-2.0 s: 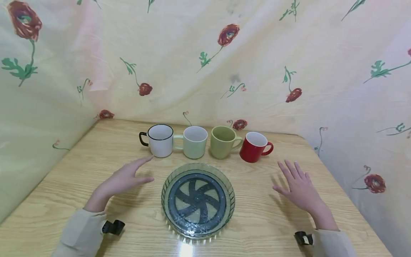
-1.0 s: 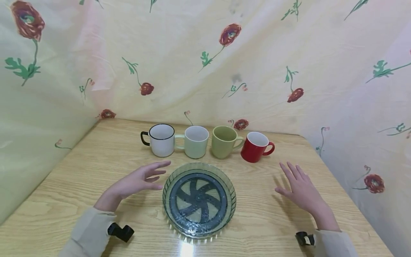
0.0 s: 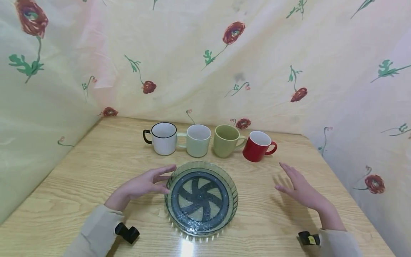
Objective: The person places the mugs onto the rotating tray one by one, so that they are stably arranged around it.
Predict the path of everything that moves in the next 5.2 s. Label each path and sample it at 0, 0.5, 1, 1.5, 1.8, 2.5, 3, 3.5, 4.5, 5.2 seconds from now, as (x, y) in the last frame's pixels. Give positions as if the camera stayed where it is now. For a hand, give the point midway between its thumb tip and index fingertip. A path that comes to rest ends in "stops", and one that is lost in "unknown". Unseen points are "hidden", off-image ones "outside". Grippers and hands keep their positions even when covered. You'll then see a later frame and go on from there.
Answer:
right hand: (284, 174) (287, 158) (289, 144) (283, 143) (279, 144) (280, 146) stops

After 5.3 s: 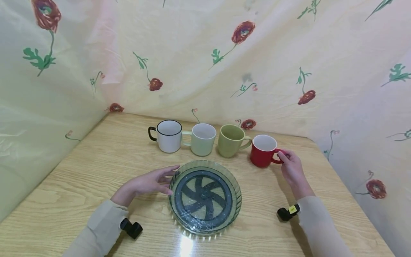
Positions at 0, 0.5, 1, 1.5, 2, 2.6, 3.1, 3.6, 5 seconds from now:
red mug: (263, 151) (262, 154) (258, 153) (242, 156) (229, 158) (215, 161) (209, 164) (206, 167) (208, 167)
right hand: (286, 151) (286, 152) (283, 153) (268, 155) (254, 156) (239, 158) (234, 160) (231, 161) (232, 163)

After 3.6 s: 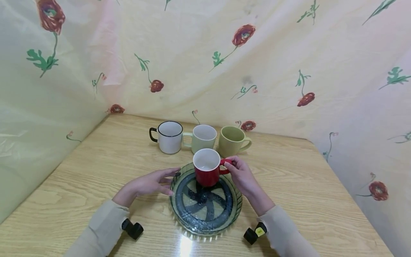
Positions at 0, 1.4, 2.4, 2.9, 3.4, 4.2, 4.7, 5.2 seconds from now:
right hand: (231, 163) (232, 164) (229, 161) (229, 162) (245, 149) (259, 144) (260, 142) (255, 138)

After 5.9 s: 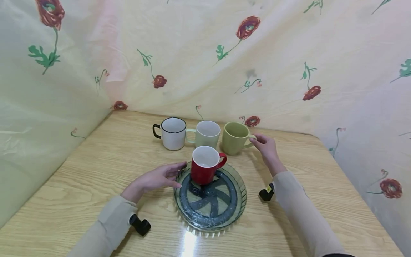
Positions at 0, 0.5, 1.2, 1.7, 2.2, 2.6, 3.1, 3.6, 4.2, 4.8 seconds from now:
olive green mug: (235, 138) (235, 139) (243, 145) (248, 150) (243, 155) (239, 159) (234, 160) (230, 162) (230, 168) (231, 169)
right hand: (258, 137) (257, 140) (267, 145) (274, 149) (270, 153) (267, 154) (262, 153) (258, 154) (258, 160) (258, 164)

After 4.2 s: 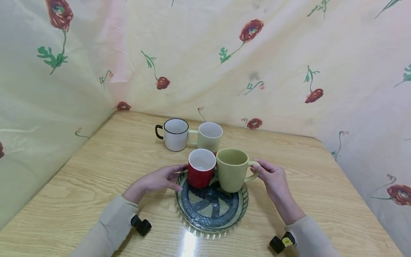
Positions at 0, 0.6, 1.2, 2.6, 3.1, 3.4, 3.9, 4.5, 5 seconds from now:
olive green mug: (232, 170) (233, 171) (233, 172) (229, 167) (227, 165) (225, 165) stops
right hand: (260, 162) (260, 167) (260, 173) (254, 175) (253, 172) (252, 169) (249, 166) stops

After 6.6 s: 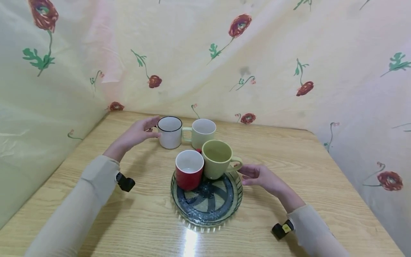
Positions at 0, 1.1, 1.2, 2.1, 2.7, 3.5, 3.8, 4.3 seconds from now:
white mug with black rim: (170, 133) (169, 132) (169, 133) (169, 133) (168, 133) (167, 133) (164, 135) (159, 135)
left hand: (167, 125) (161, 124) (161, 124) (163, 129) (162, 130) (159, 126) (157, 127) (149, 128)
right hand: (246, 175) (244, 182) stops

